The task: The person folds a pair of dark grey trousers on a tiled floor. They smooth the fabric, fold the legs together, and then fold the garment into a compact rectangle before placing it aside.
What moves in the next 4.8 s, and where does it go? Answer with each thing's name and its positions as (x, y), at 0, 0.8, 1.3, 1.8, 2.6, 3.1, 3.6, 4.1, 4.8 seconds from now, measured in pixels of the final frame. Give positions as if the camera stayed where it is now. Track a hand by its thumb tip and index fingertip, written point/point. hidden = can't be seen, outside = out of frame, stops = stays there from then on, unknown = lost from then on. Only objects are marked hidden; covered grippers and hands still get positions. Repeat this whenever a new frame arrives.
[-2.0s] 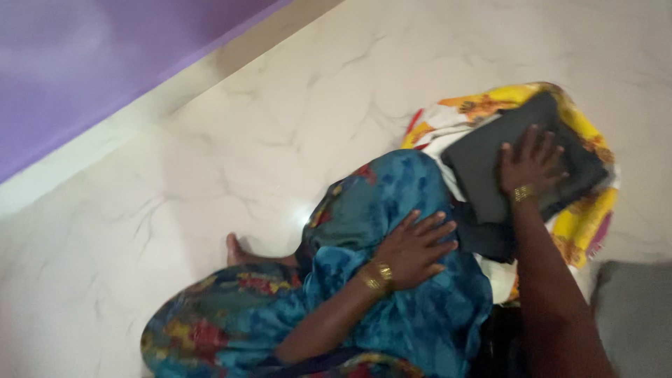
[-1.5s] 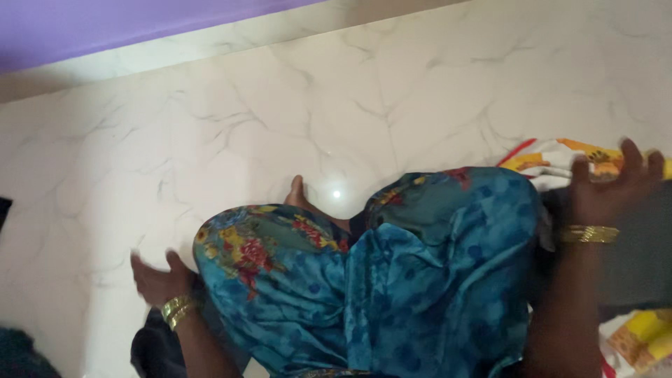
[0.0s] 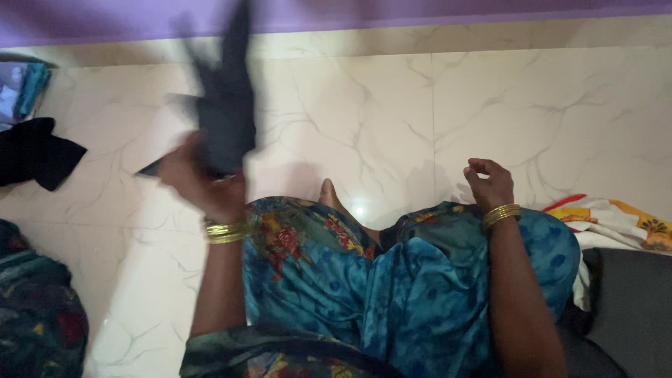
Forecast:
dark grey trousers: (223, 116) (426, 161) (394, 157) (391, 156) (387, 155) (346, 149) (347, 154) (360, 156) (404, 161)
left hand: (239, 153)/(196, 134) (371, 206)/(369, 198) (378, 196)/(377, 164) (383, 184)/(384, 168) (387, 176)/(388, 168) (255, 159)/(242, 163) (359, 178)/(330, 172) (424, 210)/(424, 206) (331, 150)/(329, 145)
right hand: (467, 169)/(472, 162) (437, 180)/(476, 162) (416, 184)/(419, 152) (429, 187)/(439, 163) (414, 206)/(415, 173) (413, 206)/(409, 174) (426, 190)/(423, 161) (429, 166)/(435, 155) (538, 151)/(549, 143)

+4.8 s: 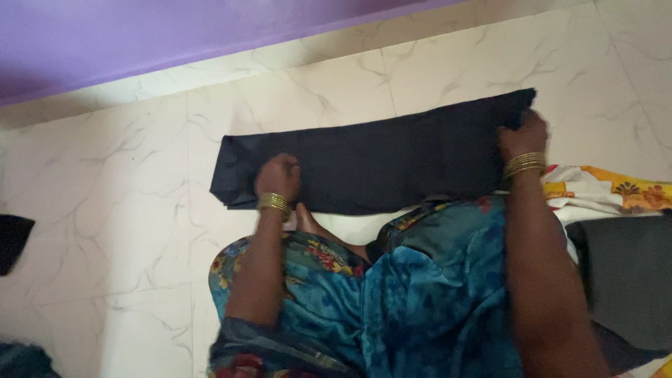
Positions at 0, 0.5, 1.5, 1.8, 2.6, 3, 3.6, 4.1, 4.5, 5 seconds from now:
dark grey trousers: (373, 163) (380, 157) (367, 152) (348, 152) (349, 159) (347, 127) (331, 79) (373, 123) (364, 131) (351, 132)
left hand: (296, 167)/(294, 163) (302, 201)/(276, 157) (214, 162)/(215, 160) (142, 200)/(115, 217) (257, 176)/(254, 150) (177, 137)/(181, 141) (95, 191)/(94, 213) (213, 158)/(205, 159) (216, 152)/(208, 155) (186, 148)/(154, 138)
right hand: (501, 128)/(510, 118) (508, 130)/(514, 125) (501, 121)/(506, 119) (521, 115)/(539, 99) (464, 137)/(462, 101) (505, 67)/(501, 64) (573, 93)/(571, 68) (465, 124)/(477, 100) (426, 164)/(447, 117) (429, 165)/(450, 116)

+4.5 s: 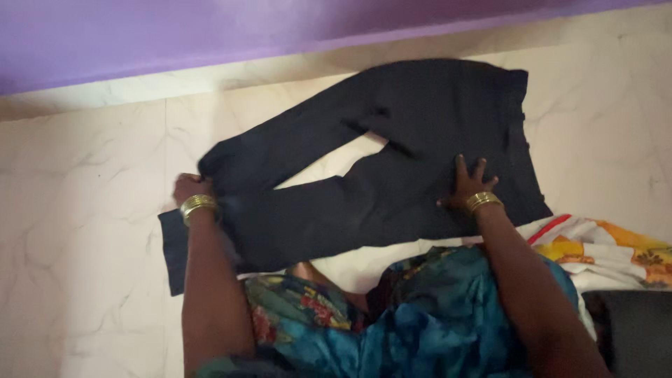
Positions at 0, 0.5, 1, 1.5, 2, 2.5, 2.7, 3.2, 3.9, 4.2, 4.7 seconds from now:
dark grey trousers: (373, 168) (359, 170) (378, 170) (376, 163) (375, 161) (373, 153) (373, 153) (373, 153) (385, 152) (380, 155) (376, 148)
left hand: (206, 178)/(196, 181) (172, 177)/(135, 166) (354, 177)/(348, 145) (361, 185)/(352, 152) (391, 178)/(388, 148) (394, 180)/(390, 148) (393, 182)/(388, 149) (395, 182)/(390, 148) (290, 159)/(278, 131) (198, 148)/(166, 137) (272, 121)/(258, 93)
right hand: (436, 205)/(461, 156) (439, 207)/(465, 156) (434, 202)/(456, 164) (423, 154)/(439, 127) (457, 136)/(473, 111) (472, 114)/(500, 97) (403, 125)/(418, 96) (474, 85)/(501, 65) (427, 129)/(452, 108) stops

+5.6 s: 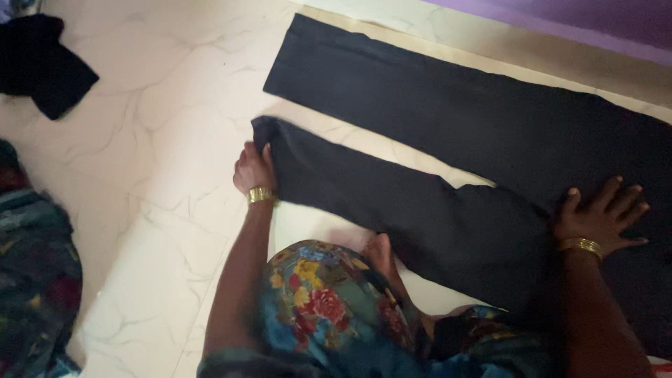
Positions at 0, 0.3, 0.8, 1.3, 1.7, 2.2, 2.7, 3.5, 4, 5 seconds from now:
dark grey trousers: (488, 189) (480, 181) stops
left hand: (268, 146)/(253, 148) (239, 131)/(226, 129) (356, 189)/(350, 149) (287, 117)/(258, 92) (378, 136)/(367, 100) (367, 116)/(348, 82) (539, 198)/(547, 156) (540, 199)/(550, 159) (543, 195)/(552, 156) (534, 189)/(541, 151)
right hand: (575, 188)/(622, 180) (575, 188)/(621, 179) (580, 186)/(625, 178) (576, 188)/(622, 179) (579, 189)/(625, 178) (572, 189)/(624, 179) (567, 183)/(614, 169) (580, 152)/(630, 129) outside outside

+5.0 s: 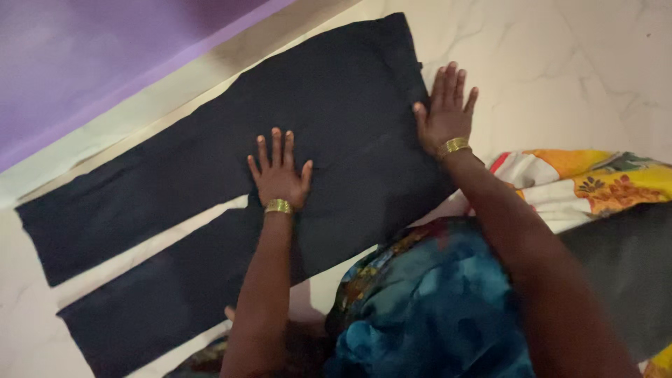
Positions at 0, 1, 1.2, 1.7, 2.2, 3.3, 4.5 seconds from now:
left hand: (309, 162)/(288, 133) (315, 230)/(294, 199) (275, 238)/(253, 207) (159, 305)/(123, 287) (223, 265)/(197, 237) (147, 221)/(110, 204) (212, 160)/(174, 133)
right hand: (413, 104)/(440, 68) (356, 149)/(372, 115) (357, 149)/(374, 116) (361, 149)/(376, 113) (300, 215)/(295, 174) (297, 188)/(295, 155) (320, 158)/(327, 123)

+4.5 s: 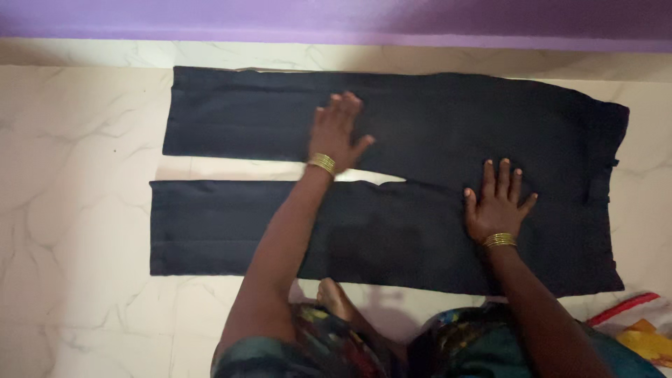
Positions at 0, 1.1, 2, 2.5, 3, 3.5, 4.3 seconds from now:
left hand: (367, 137)/(351, 98) (298, 169)/(275, 137) (438, 202)/(429, 164) stops
right hand: (469, 190)/(492, 162) (467, 190)/(489, 162) (471, 190)/(492, 164) (543, 178)/(577, 154) (471, 158)/(500, 124) (568, 114)/(597, 89) (530, 161)/(560, 133)

